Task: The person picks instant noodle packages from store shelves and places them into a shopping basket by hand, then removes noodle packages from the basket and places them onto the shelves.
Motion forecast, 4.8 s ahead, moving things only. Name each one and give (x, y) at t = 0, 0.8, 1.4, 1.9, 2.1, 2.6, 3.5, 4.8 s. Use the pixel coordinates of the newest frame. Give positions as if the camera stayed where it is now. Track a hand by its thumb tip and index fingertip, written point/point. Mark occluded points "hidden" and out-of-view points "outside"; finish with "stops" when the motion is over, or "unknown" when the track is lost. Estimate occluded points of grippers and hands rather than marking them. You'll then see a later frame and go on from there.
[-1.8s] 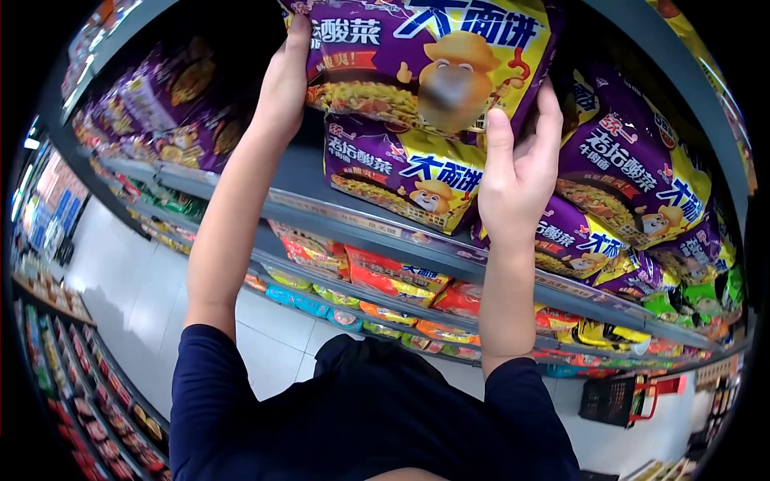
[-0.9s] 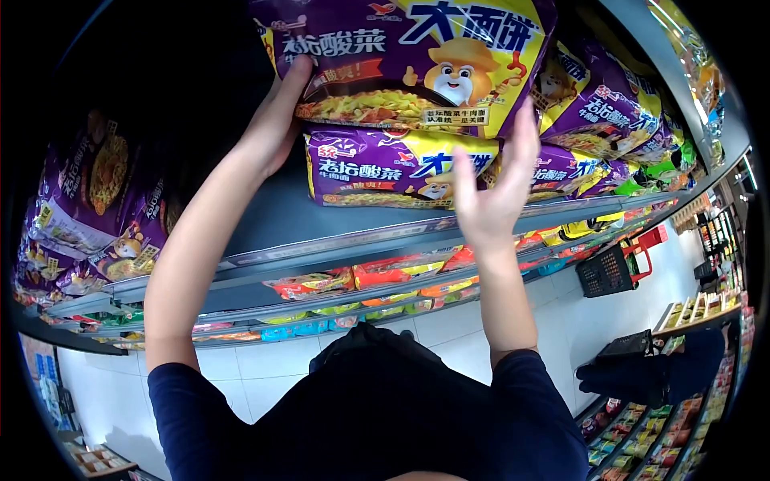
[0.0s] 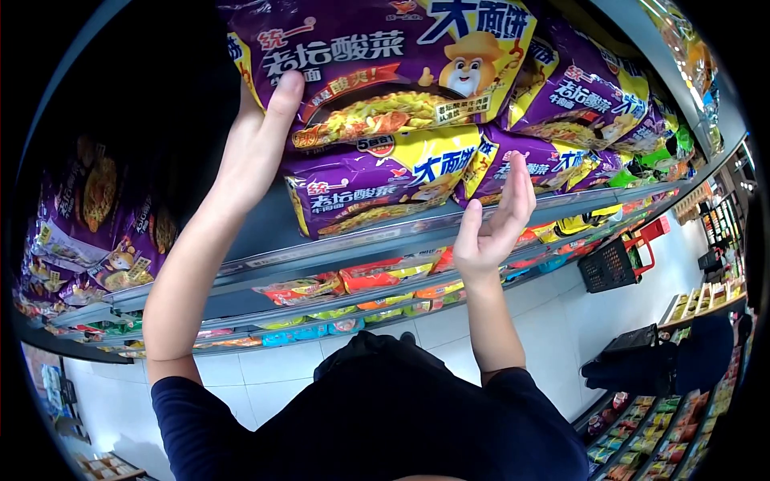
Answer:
orange noodle multipack: hidden hidden hidden hidden hidden hidden (651, 241) (625, 248)
black shopping basket with red handle: (610, 263) (610, 263) (610, 263) (610, 263) (610, 263) (610, 263) (627, 259) (644, 245)
left hand: (303, 71)/(275, 57) (281, 148)/(222, 83) (450, 345)/(448, 344) (514, 324)/(508, 324) (463, 319)/(455, 317) (569, 279)/(564, 282) (627, 247)/(625, 249) (651, 247)/(650, 247)
right hand: (482, 200)/(522, 170) (483, 223)/(513, 192) (462, 433)/(464, 429) (526, 374)/(523, 371) (551, 349)/(548, 346) (580, 372)/(578, 370) (654, 259)/(656, 255) (626, 252)/(624, 255)

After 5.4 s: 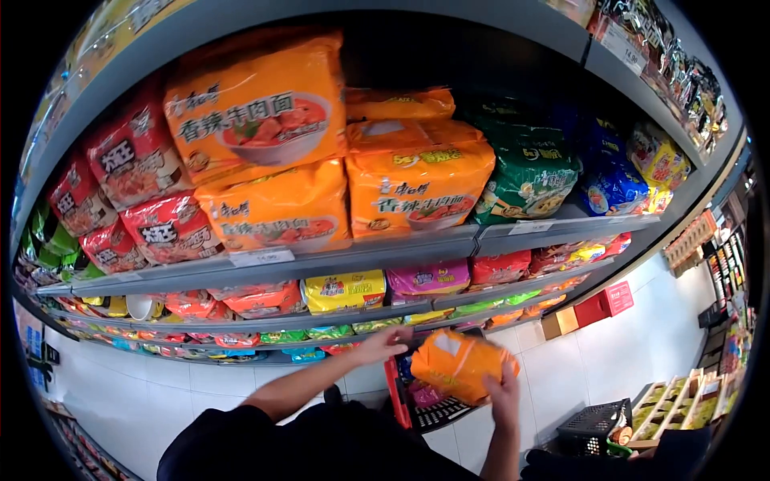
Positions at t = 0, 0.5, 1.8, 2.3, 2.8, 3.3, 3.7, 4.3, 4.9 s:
orange noodle multipack: (463, 366) (379, 297) (442, 93) (427, 98) (424, 92) (400, 158) hidden hidden hidden
yellow noodle multipack: (448, 352) (448, 352) (448, 352) (448, 352) (448, 352) (448, 352) (448, 352) (451, 351) (445, 373)
black shopping basket with red handle: (436, 399) (436, 399) (436, 399) (436, 399) (436, 399) (436, 399) (460, 368) (462, 357) (431, 384)
left hand: (407, 350)/(411, 330) (266, 279)/(324, 246) (366, 210)/(346, 123) (367, 213)/(359, 149) (371, 212)/(362, 155) (368, 324)/(379, 314) (409, 374)/(413, 373) (410, 373)/(411, 371) (404, 350)/(410, 344)
right hand: (488, 377)/(488, 367) (533, 248)/(490, 227) (481, 122)/(513, 98) (459, 114)/(481, 86) (461, 116)/(490, 94) (526, 240)/(544, 217) (427, 428)/(427, 424) (444, 362)/(439, 367) (459, 375)/(457, 382)

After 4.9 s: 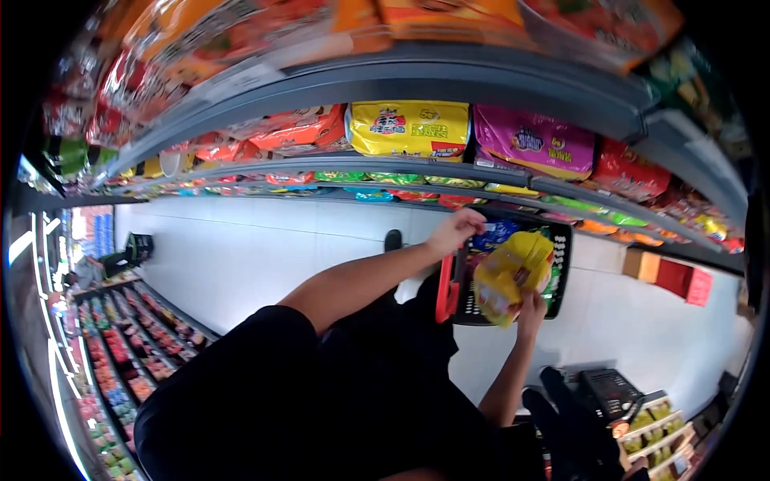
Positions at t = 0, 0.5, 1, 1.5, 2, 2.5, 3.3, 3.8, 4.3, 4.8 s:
yellow noodle multipack: (514, 277) (398, 242) (347, 224) (379, 273) (377, 215) (384, 127) (383, 118) (392, 117) stops
black shopping basket with red handle: (503, 271) (503, 271) (503, 271) (503, 271) (503, 271) (503, 271) (503, 271) (503, 271) (503, 288) (556, 304)
left hand: (475, 230)/(484, 224) (340, 198)/(376, 207) (292, 199)/(334, 200) (336, 238)/(368, 227) (308, 236)/(326, 208) (331, 159)/(317, 126) (340, 164)/(316, 123) (328, 168)/(309, 135) (376, 267)/(386, 258) (471, 286)/(486, 281)
right hand: (528, 288)/(522, 296) (465, 228)/(442, 224) (411, 311)/(394, 258) (432, 244)/(410, 235) (431, 248)/(438, 238) (423, 162)/(446, 124) (431, 133)/(453, 106) (466, 189)/(490, 169) (434, 293)/(445, 284) (488, 305)/(499, 291)

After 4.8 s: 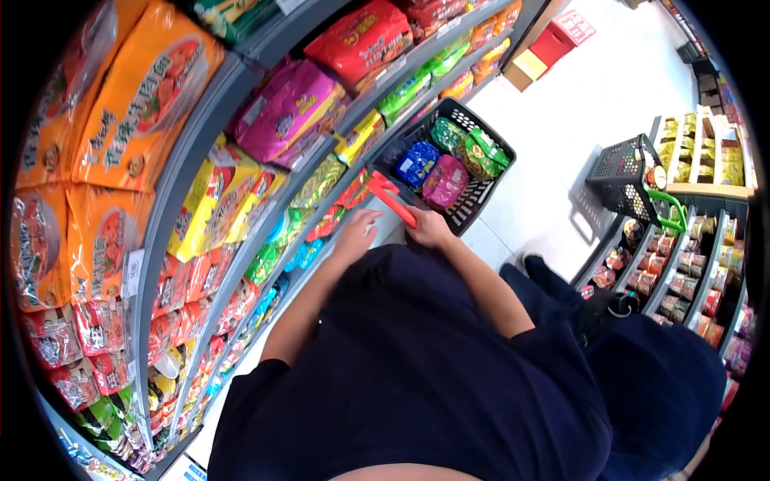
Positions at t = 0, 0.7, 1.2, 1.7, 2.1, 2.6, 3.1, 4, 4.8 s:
light green noodle multipack: (484, 154) (484, 154) (484, 154) (484, 154) (533, 112) (523, 89) (496, 45) (409, 64) (422, 93)
black shopping basket with red handle: (446, 167) (499, 101) (520, 83) (525, 86) (517, 99) (515, 105) (523, 106) stops
left hand: (376, 230)/(381, 216) (460, 130)/(471, 110) (497, 93)/(510, 74) (525, 82)/(523, 65) (531, 92)/(524, 74) (533, 78)/(527, 62) (512, 21)/outside (411, 72)/(392, 74) (406, 116)/(412, 120)
right hand: (408, 226)/(404, 209) (485, 140)/(482, 123) (517, 108)/(515, 100) (554, 106)/(554, 105) (556, 94)/(556, 95) (557, 68)/(555, 66) outside outside (457, 40)/(447, 49)

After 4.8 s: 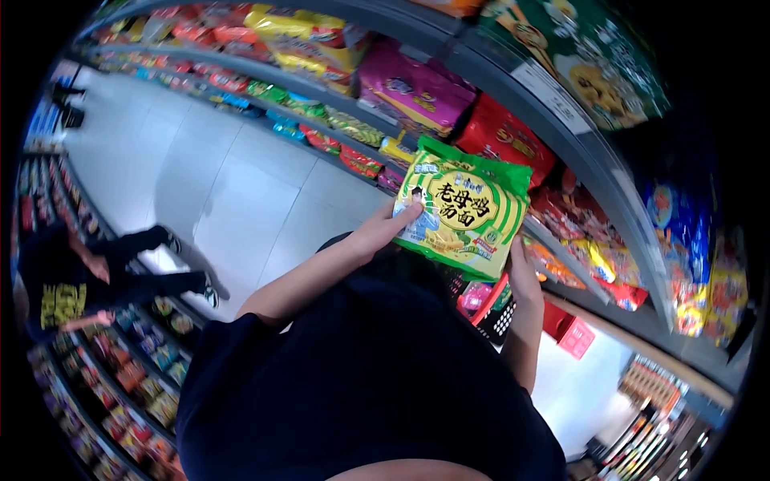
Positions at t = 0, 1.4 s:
light green noodle multipack: (462, 208) (293, 88)
left hand: (420, 203)/(422, 208) (239, 82)/(235, 71)
right hand: (516, 236)/(508, 227) (261, 93)/(269, 88)

